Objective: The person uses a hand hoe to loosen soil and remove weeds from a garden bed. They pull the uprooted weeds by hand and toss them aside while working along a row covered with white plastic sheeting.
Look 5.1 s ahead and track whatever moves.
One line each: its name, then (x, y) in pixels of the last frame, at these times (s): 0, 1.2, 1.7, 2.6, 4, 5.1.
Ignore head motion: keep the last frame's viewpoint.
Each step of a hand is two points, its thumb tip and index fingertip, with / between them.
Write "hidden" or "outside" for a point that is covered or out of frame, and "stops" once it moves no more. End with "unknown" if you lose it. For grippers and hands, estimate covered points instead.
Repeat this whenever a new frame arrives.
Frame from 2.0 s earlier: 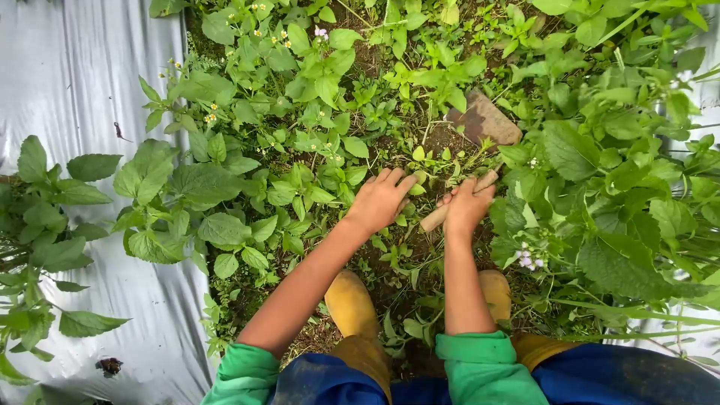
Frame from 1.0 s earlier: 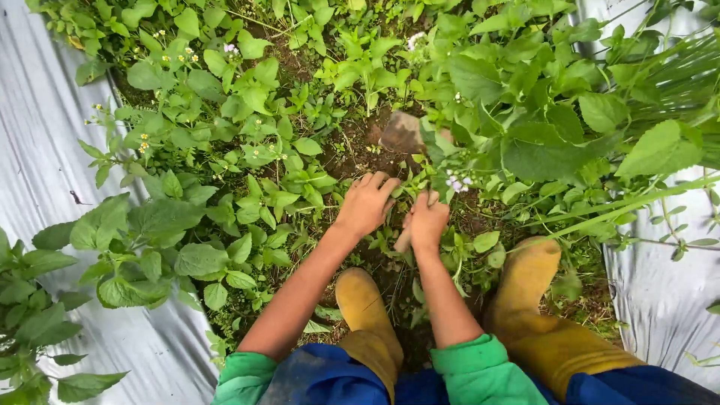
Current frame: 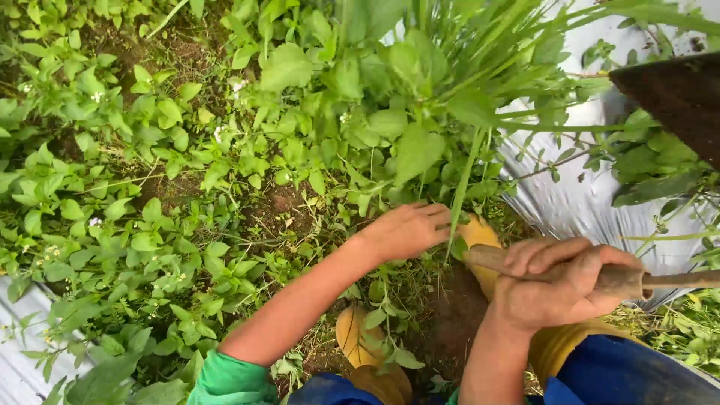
hand hoe with wooden handle: (669, 259) (475, 155) (427, 140) (558, 156) (557, 165) (430, 189)
clump of long grass: (484, 73) (304, 190) (297, 185) (295, 197) (277, 215) (266, 236)
left hand: (425, 235)/(455, 232) (384, 177)/(363, 151) (365, 173)/(366, 156) (351, 198)/(360, 164) (327, 211)/(336, 202) (353, 230)/(339, 215)
right hand: (590, 255)/(607, 244) (440, 175)/(443, 179) (408, 169)/(408, 178) (493, 153)/(493, 169) (490, 148)/(483, 155) (419, 205)/(408, 213)

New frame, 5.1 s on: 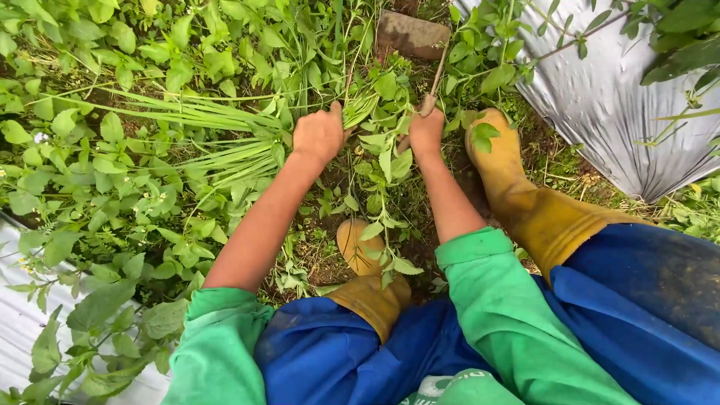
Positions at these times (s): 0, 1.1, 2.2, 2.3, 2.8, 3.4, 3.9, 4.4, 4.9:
hand hoe with wooden handle: (433, 81) (441, 73) (593, 92) (583, 89) (553, 92) (505, 108) (509, 103) (500, 109) (497, 100)
clump of long grass: (253, 135) (280, 139) (394, 190) stops
leafy weed sprig: (495, 51) (495, 51) (495, 51) (495, 51) (428, 20) (403, 76) (403, 79) (370, 78) (393, 57)
left hand: (350, 134)/(333, 118) (355, 150)/(334, 118) (437, 79)/(438, 52) (477, 67)/(487, 37) (452, 79)/(462, 72) (448, 114)/(445, 111) (446, 119)/(447, 111) (403, 134)/(394, 138) (409, 107)/(444, 93)
right hand: (421, 101)/(409, 113) (428, 97)/(429, 105) (532, 100)/(532, 111) (524, 106)/(523, 116) (508, 109)/(503, 122) (474, 132)/(469, 146) (474, 130)/(469, 148) (465, 138)/(462, 149) (469, 124)/(465, 136)

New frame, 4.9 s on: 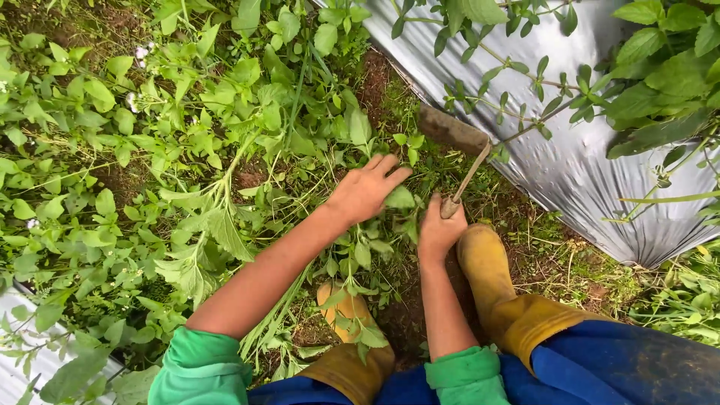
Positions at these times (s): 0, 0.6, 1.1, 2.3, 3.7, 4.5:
hand hoe with wooden handle: (465, 174) (466, 167) (458, 159) (479, 145) (521, 223) (540, 208)
left hand: (373, 186)/(406, 173) (424, 139)/(398, 117) (407, 139)/(405, 145) (396, 169)/(387, 176) (462, 165)/(458, 168) (428, 199)/(414, 206)
right hand: (439, 197)/(435, 210) (436, 192)/(430, 211) (427, 187)/(426, 205) (441, 165)/(435, 181) (485, 232)/(479, 247) (494, 214)/(487, 234)

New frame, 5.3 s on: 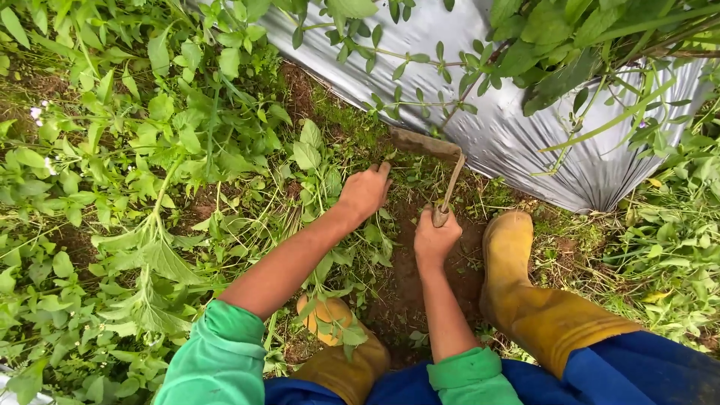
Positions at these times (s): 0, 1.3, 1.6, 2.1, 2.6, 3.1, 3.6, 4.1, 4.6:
hand hoe with wooden handle: (448, 180) (428, 186) (402, 196) (397, 180) (395, 178) (395, 210) (386, 234) (399, 228) (427, 209)
left hand: (389, 184)/(386, 172) (353, 187)/(352, 158) (335, 186)/(332, 174) (328, 193)/(325, 188) (327, 207)/(327, 201) (323, 210)/(335, 206) (335, 225)/(340, 209) (332, 232)/(344, 218) (339, 218)/(348, 184)
right hand: (429, 210)/(426, 226) (403, 211)/(400, 220) (384, 220)/(382, 228) (375, 203)/(373, 214) (372, 202)/(369, 208) (374, 233)/(374, 239) (364, 254)/(363, 262) (377, 251)/(376, 256) (406, 229)/(406, 236)

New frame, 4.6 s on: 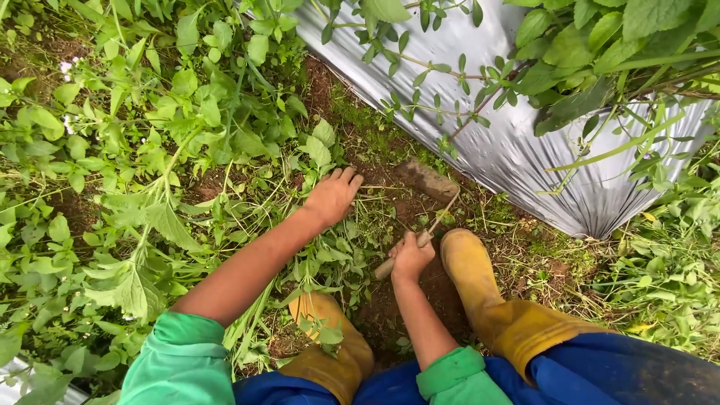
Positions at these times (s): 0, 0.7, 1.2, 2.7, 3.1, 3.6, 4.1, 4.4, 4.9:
hand hoe with wooden handle: (431, 216) (407, 217) (379, 223) (369, 152) (384, 135) (373, 153) (365, 169) (350, 202) (357, 227)
left hand: (344, 213)/(358, 181) (324, 232)/(342, 225) (324, 246)/(329, 240) (319, 181)/(317, 169) (305, 195)/(307, 181) (307, 207)/(304, 200) (282, 239)/(280, 244) (299, 213)/(292, 205) (315, 215)/(351, 202)
right hand: (408, 233)/(407, 240) (386, 237)/(385, 244) (360, 240)/(360, 247) (354, 182)/(352, 188) (351, 156)/(346, 167) (345, 172)/(346, 180) (343, 195)/(341, 197) (338, 228)/(334, 234) (344, 249)/(341, 256)

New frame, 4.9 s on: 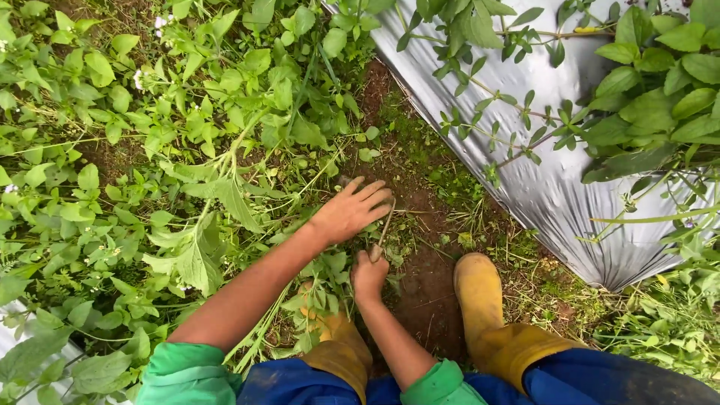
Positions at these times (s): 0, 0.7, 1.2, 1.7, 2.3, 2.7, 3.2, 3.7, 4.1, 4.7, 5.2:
hand hoe with wooden handle: (380, 233) (410, 218) (428, 228) (453, 192) (448, 191) (447, 187) (451, 188) (464, 193) (449, 192) (448, 164) (440, 149)
left hand: (347, 214)/(384, 208) (349, 268)/(347, 259) (357, 246)/(353, 239) (384, 180)/(378, 171) (388, 172)/(392, 157) (398, 188)/(383, 194) (387, 202)/(373, 211) (382, 201)/(371, 196) (388, 174)/(384, 160) (391, 140)/(387, 123) (380, 135)/(381, 129)
right hand: (363, 253)/(360, 258) (385, 237)/(383, 240) (399, 240)/(399, 246) (416, 203)/(414, 209) (425, 215)/(419, 227) (428, 214)/(425, 228) (437, 213)/(434, 228) (442, 217)/(437, 233) (424, 217)/(420, 229) (417, 184)/(412, 203) (402, 168)/(399, 184)

